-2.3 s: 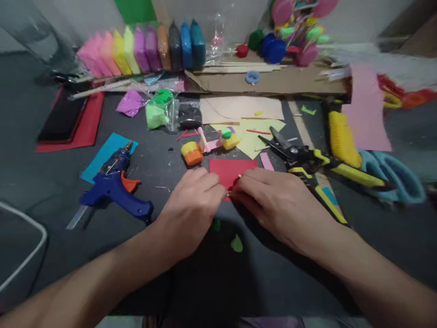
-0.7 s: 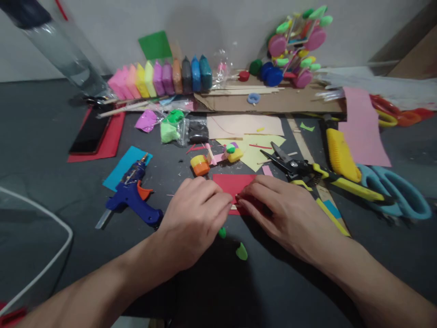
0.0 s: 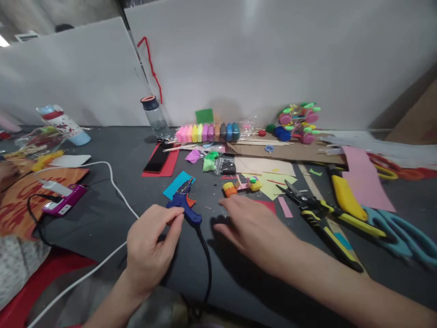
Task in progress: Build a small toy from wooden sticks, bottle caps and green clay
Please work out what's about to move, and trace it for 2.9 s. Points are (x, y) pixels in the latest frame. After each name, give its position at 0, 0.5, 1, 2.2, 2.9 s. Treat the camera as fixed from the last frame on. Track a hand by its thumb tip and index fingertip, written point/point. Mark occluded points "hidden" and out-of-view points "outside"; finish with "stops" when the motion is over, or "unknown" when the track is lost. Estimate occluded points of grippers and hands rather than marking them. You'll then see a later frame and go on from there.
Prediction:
blue hot glue gun: (180, 201) (178, 203) (302, 178) (308, 200) (307, 202)
small red paper square: (267, 209) (267, 209) (267, 209) (267, 209) (275, 199)
left hand: (179, 215)/(187, 214) (160, 270)/(176, 271) (227, 236)/(229, 232) (250, 219)/(246, 223) (255, 218)/(253, 221)
right hand: (220, 225)/(223, 215) (179, 215)/(184, 204) (309, 191)/(277, 190) (313, 200)/(291, 213) (304, 204)/(292, 218)

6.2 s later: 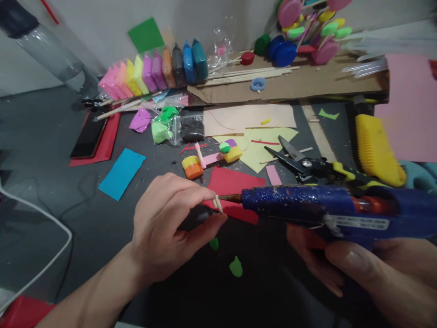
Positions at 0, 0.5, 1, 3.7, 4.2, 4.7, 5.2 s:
blue hot glue gun: (338, 215) (338, 216) (337, 217) (309, 181) (194, 172) (130, 166) (151, 170)
joined pair of short wooden sticks: (218, 204) (218, 204) (218, 204) (172, 189) hidden (87, 190) (221, 212)
left hand: (218, 209)/(216, 198) (219, 208)/(216, 197) (217, 208)/(215, 197) (181, 194)/(166, 184) unknown
right hand: (326, 238)/(307, 252) (325, 237)/(311, 260) (321, 237)/(307, 250) (298, 201)/(274, 228) unknown

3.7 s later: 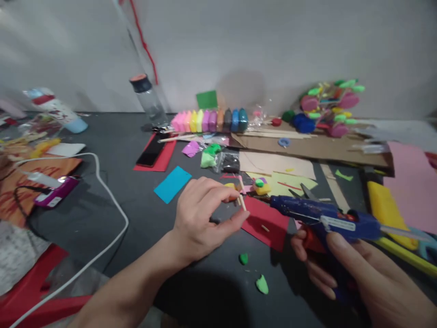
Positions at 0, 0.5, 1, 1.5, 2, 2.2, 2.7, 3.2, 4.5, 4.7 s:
blue hot glue gun: (326, 223) (234, 196) (180, 181) (196, 187) stops
joined pair of short wooden sticks: (242, 202) (215, 204) (219, 192) (257, 231) stops
left hand: (246, 207)/(240, 198) (222, 210)/(215, 196) (220, 198)/(215, 190) (256, 231)/(254, 228) (255, 232)/(252, 229) stops

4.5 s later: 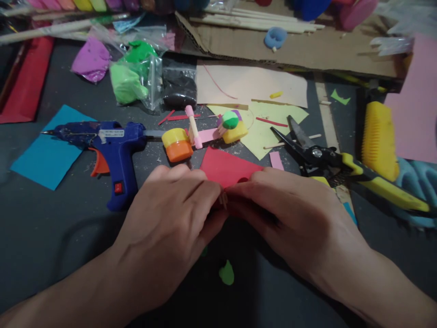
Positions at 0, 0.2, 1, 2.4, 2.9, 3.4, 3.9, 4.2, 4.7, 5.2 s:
joined pair of short wooden sticks: (223, 200) (222, 200) (222, 201) (226, 196) (221, 198) (214, 188) (221, 182) (228, 192) (225, 185) (243, 178)
short wooden stick: (225, 197) (225, 197) (226, 198) (226, 191) (221, 193) (217, 189) (223, 180) (231, 189) (226, 182) (243, 175)
left hand: (221, 204)/(215, 202) (220, 203)/(215, 203) (211, 195)/(216, 191) (215, 207)/(212, 209) (209, 200)/(212, 202) (211, 188)/(201, 203) (208, 188)/(220, 185) (214, 195)/(225, 195) (211, 188)/(224, 188) (199, 180)/(205, 176)
right hand: (236, 195)/(231, 206) (235, 196)/(231, 206) (243, 204)/(245, 209) (248, 197)/(245, 212) (241, 196)/(241, 201) (236, 195)/(239, 206) (242, 195)/(239, 197) (220, 202)/(230, 190) (241, 189)/(240, 197) (257, 183)/(246, 191)

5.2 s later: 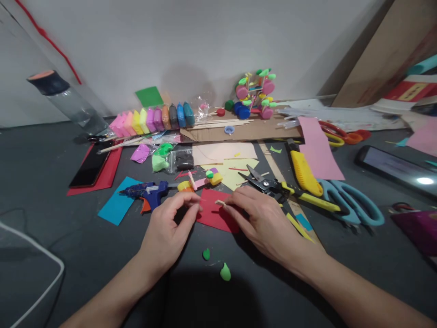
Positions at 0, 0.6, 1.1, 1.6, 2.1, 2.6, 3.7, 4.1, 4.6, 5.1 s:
joined pair of short wooden sticks: (221, 203) (226, 198) (252, 189) (276, 211) (241, 224) (237, 221) (233, 224) (236, 222) (231, 230) (228, 233)
short wooden stick: (221, 201) (226, 195) (253, 186) (276, 206) (243, 222) (237, 219) (234, 218) (236, 218) (232, 226) (230, 228)
left hand: (197, 205)/(200, 203) (196, 203)/(194, 220) (199, 214)/(204, 222) (206, 212)/(210, 213) (251, 253)/(242, 204) (187, 211)/(193, 207) (193, 217)/(201, 219) (197, 213)/(200, 216) (213, 229)/(224, 224) (211, 225)/(220, 227)
right hand: (227, 204)/(225, 211) (234, 201)/(233, 209) (254, 192)/(250, 198) (283, 212)/(276, 219) (249, 228)/(241, 226) (245, 224)/(242, 224) (244, 227)/(240, 232) (246, 226)/(242, 232) (238, 234)/(244, 254) (237, 233)/(239, 253)

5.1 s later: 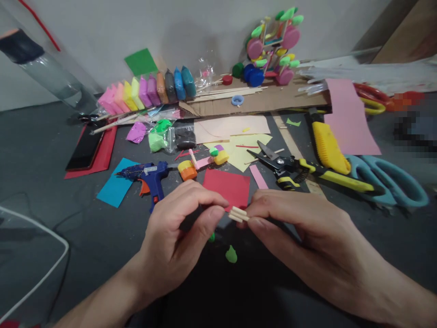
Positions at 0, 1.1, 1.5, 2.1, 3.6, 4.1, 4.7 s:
joined pair of short wooden sticks: (238, 216) (240, 204) (240, 203) (239, 206) (230, 192) (230, 193) (234, 198)
short wooden stick: (240, 210) (242, 200) (241, 201) (239, 203) (229, 188) (229, 190) (234, 194)
left hand: (216, 207)/(227, 210) (205, 192)/(207, 204) (210, 196)/(221, 193) (220, 208)/(228, 210) (203, 191)/(213, 180) (193, 182)/(195, 156) (169, 166)/(160, 178)
right hand: (248, 217)/(251, 239) (248, 201)/(254, 227) (251, 202)/(249, 219) (248, 204)/(243, 208) (243, 194)/(239, 200) (240, 192)/(239, 196) (245, 198)/(240, 202)

